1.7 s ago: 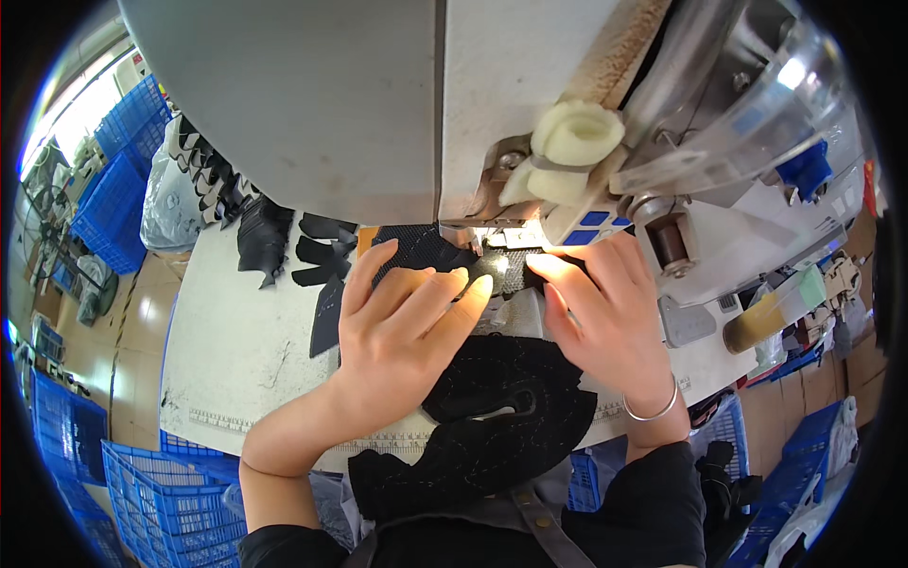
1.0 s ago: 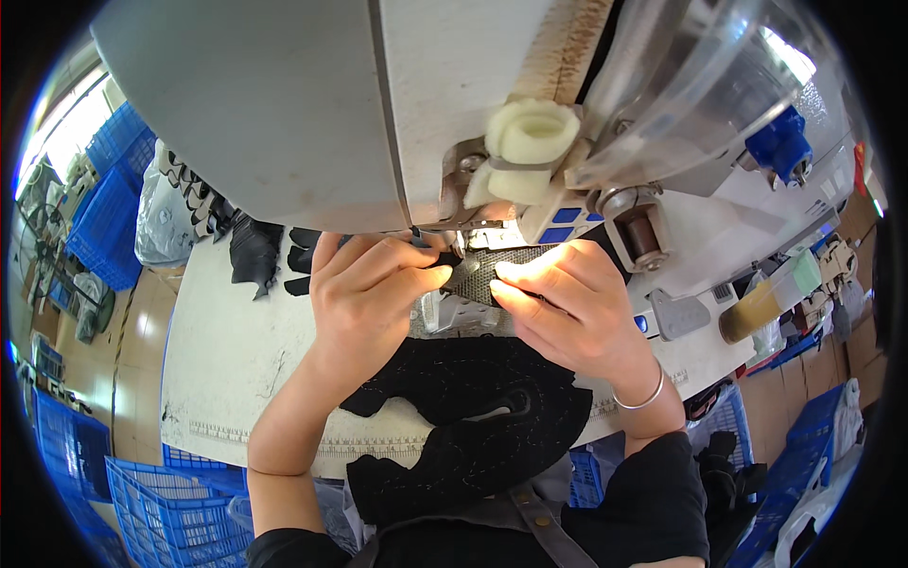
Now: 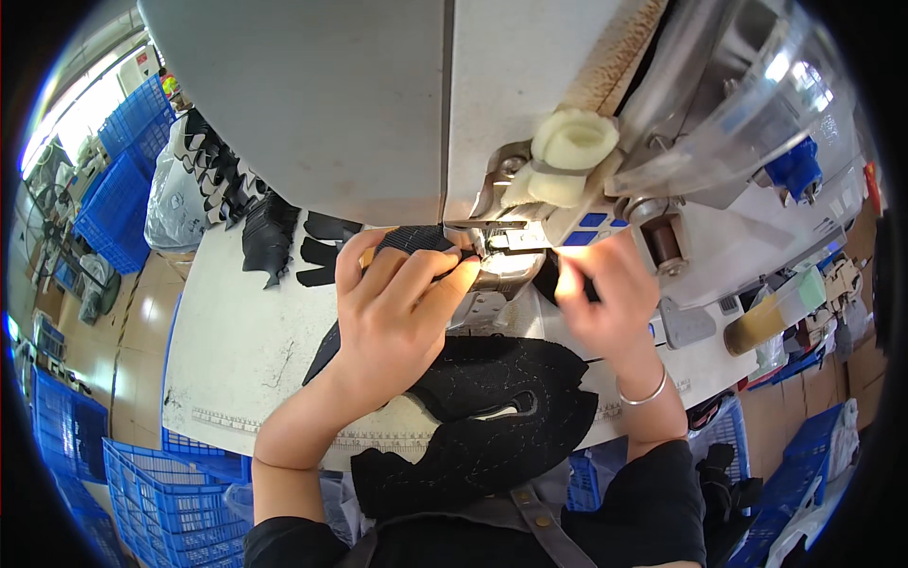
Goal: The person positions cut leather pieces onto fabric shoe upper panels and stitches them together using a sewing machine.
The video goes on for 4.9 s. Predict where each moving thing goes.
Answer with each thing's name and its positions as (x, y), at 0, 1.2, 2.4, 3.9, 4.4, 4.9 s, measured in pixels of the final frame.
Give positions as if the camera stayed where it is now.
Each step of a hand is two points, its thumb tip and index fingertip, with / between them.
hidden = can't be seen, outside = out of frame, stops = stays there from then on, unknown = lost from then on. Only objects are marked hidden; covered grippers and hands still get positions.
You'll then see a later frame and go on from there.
black mesh shoe upper panel: (518, 426) (518, 426) (490, 399) (489, 373) (491, 353) (466, 351)
small black leather piece: (265, 258) (265, 258) (257, 301) (454, 272) (446, 251) (459, 280)
left hand: (440, 282)/(463, 268) (404, 241)/(419, 234) (246, 311)/(243, 300) (455, 242)/(452, 209) (438, 310)/(468, 295) (427, 286)/(455, 264)
right hand: (566, 265)/(566, 243) (576, 269)/(595, 235) (542, 386)/(545, 348) (534, 268)/(528, 264) (519, 285)/(523, 261) (521, 287)/(525, 260)

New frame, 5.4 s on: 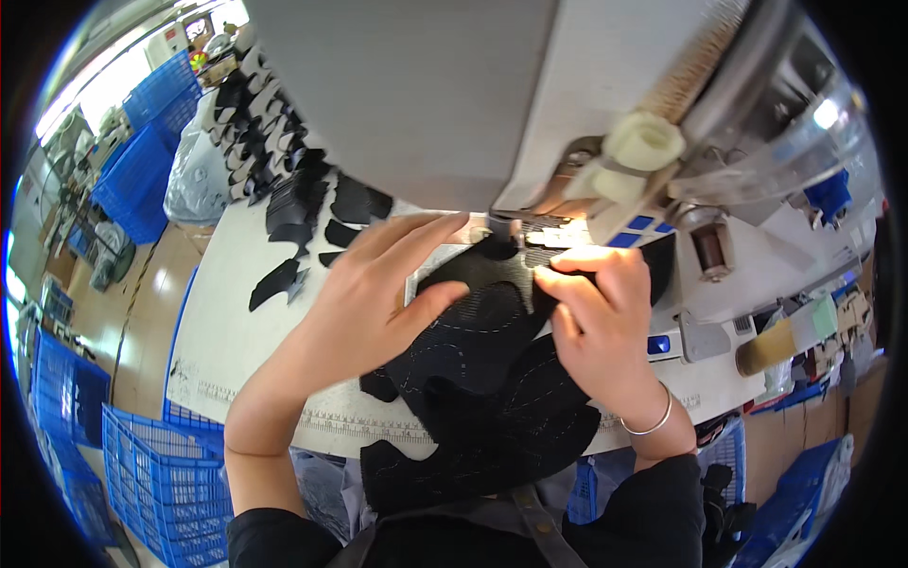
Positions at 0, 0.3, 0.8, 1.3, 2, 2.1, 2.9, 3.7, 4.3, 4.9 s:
black mesh shoe upper panel: (471, 338) (476, 341) (488, 344) (504, 348) (532, 296) (524, 287) (587, 290) (552, 284) (532, 295) (512, 314)
small black leather piece: (482, 270) (488, 277) (497, 278) (502, 279) (485, 243) (468, 237) hidden hidden hidden hidden
left hand: (451, 293)/(469, 235) (455, 339)/(463, 256) (458, 355)/(456, 265) (465, 362)/(452, 269) (520, 345)/(513, 283) (506, 330)/(516, 279) (461, 290)/(493, 265) (478, 286)/(499, 257) (481, 284)/(515, 263) (475, 279)/(467, 262)
right hand: (562, 298)/(548, 276) (579, 292)/(559, 268) (581, 288)/(562, 277) (574, 288)/(563, 268) (571, 275)/(555, 257) (553, 286)/(548, 264) (510, 313)/(516, 286) (529, 378)/(500, 319) (519, 342)/(523, 340) (550, 318)/(534, 289)

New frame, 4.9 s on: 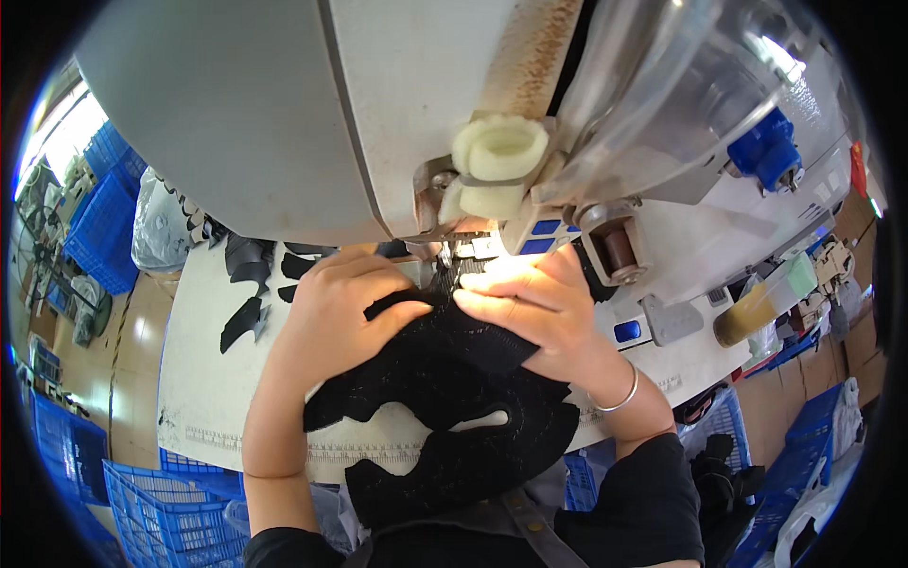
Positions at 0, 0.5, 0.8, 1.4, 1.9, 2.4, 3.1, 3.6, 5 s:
black mesh shoe upper panel: (454, 327) (418, 323) (411, 322) (458, 311) (479, 301) (477, 303) (467, 302) (456, 306) (462, 302)
long curved black leather piece: (297, 266) (304, 257) (308, 273) (390, 329) (434, 346) (429, 344) (413, 353) stops
left hand: (413, 298)/(403, 282) (330, 251)/(342, 237) (300, 302)/(311, 266) (382, 353)/(390, 336) (426, 344)/(440, 327) (441, 325)/(410, 262) (439, 288)/(439, 294) (445, 274)/(447, 289) (448, 285)/(443, 285)
right hand: (493, 325)/(468, 300) (480, 315)/(468, 300) (476, 312)/(469, 298) (452, 406)/(441, 375) (444, 384)/(441, 371) (461, 356)/(457, 384) (459, 357)/(448, 386) (468, 340)/(459, 374) (455, 346)/(455, 383)

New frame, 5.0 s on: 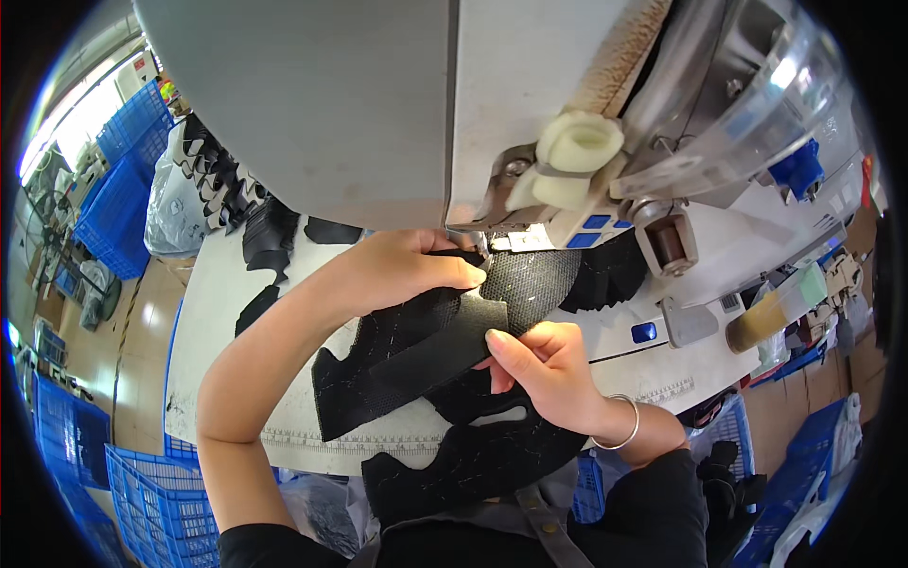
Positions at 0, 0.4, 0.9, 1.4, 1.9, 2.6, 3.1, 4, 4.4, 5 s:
black mesh shoe upper panel: (497, 295) (473, 300) (452, 318) (446, 297) (446, 266) (500, 275) (438, 252) hidden hidden hidden
black mesh shoe upper panel: (514, 437) (514, 437) (514, 437) (514, 437) (514, 437) (514, 437) (514, 437) (514, 437) (514, 437) (482, 418)
long curved black leather piece: (451, 341) (460, 343) (485, 336) (467, 326) (411, 255) (468, 261) (404, 247) hidden hidden hidden
left hand: (484, 278)/(477, 278) (480, 271)/(483, 280) (484, 278)/(479, 276) (452, 279)/(426, 254) (456, 327)/(478, 295) (439, 269)/(445, 270) (434, 302)/(459, 284) (366, 219)/(372, 209) (365, 225)/(364, 217) (264, 322)/(255, 306)
right hand: (489, 338)/(484, 375) (503, 332)/(496, 366) (527, 298)/(527, 332) (517, 284)/(513, 324) (533, 334)/(534, 325) (526, 317)/(514, 304) (530, 290)/(519, 267) (544, 196)/(552, 176) (587, 266)/(587, 249) (532, 391)/(523, 355)

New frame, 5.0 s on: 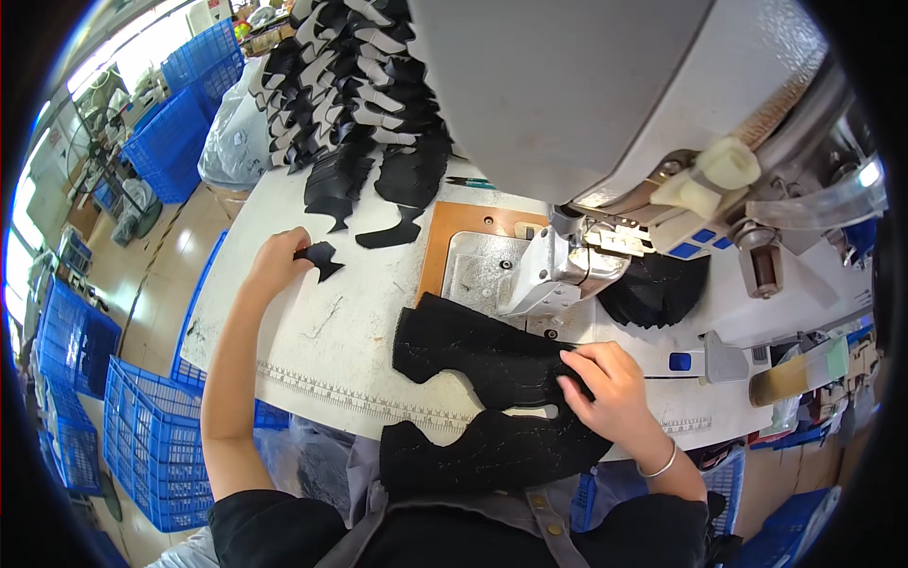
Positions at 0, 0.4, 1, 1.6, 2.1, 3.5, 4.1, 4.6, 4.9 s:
black mesh shoe upper panel: (525, 405) (530, 404) (540, 389) (565, 359) (564, 353) (521, 238) (540, 347) (549, 346) (557, 348)
small black leather piece: (319, 258) (312, 259) (525, 327) (551, 276) (553, 258) (544, 226) (547, 267) (554, 264) (558, 267)
left hand: (308, 268)/(302, 250) (302, 260)/(297, 251) (527, 330)/(533, 301) (545, 258)/(538, 228) (549, 233)/(543, 206) (528, 314)/(558, 290) (499, 328)/(514, 246) (512, 333)/(509, 249) (517, 336)/(514, 248)
right hand: (567, 391)/(569, 353) (561, 396)/(575, 337) (573, 347)/(581, 323) (594, 277)/(607, 271) (606, 260)/(602, 273) (575, 327)/(586, 281) (618, 297)/(602, 280) (621, 287)/(608, 269) (612, 290)/(610, 269)

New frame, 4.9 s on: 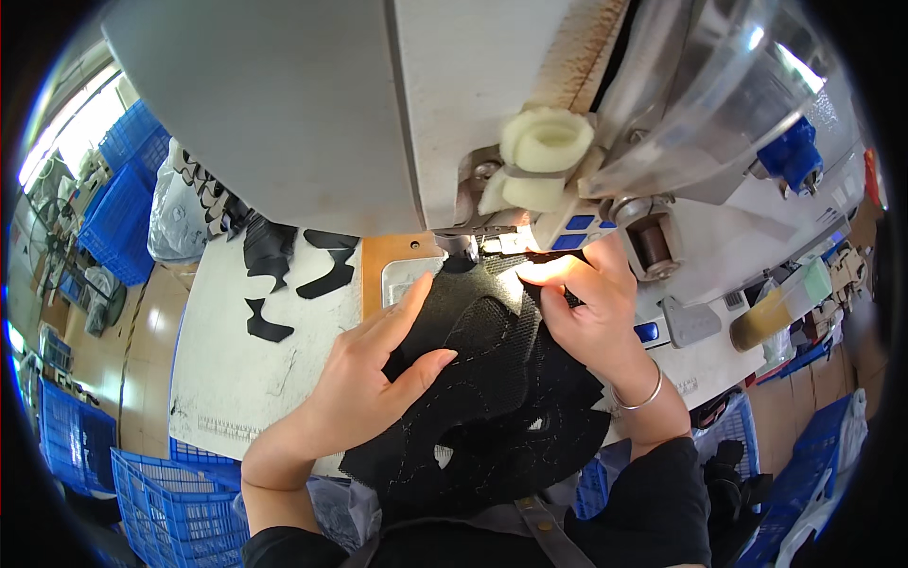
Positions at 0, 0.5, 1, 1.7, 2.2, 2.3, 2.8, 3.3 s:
black mesh shoe upper panel: (480, 366) (484, 340) (490, 295) (538, 287) (521, 302) (508, 302) (485, 317) (467, 322)
small black leather piece: (461, 287) (465, 266) (411, 251) hidden hidden hidden hidden hidden
left hand: (448, 359)/(426, 273) (449, 338)/(423, 265) (463, 338)/(474, 287) (434, 300)/(451, 279) (444, 289)/(450, 266) (443, 291)/(452, 264) (452, 299)/(481, 266) (443, 289)/(447, 268)
right hand: (543, 288)/(531, 269) (542, 270)/(515, 254) (521, 288)/(512, 272) (475, 321)/(479, 298) (451, 320)/(464, 299) (460, 340)/(459, 311) (503, 345)/(502, 344) (503, 337)/(491, 316)

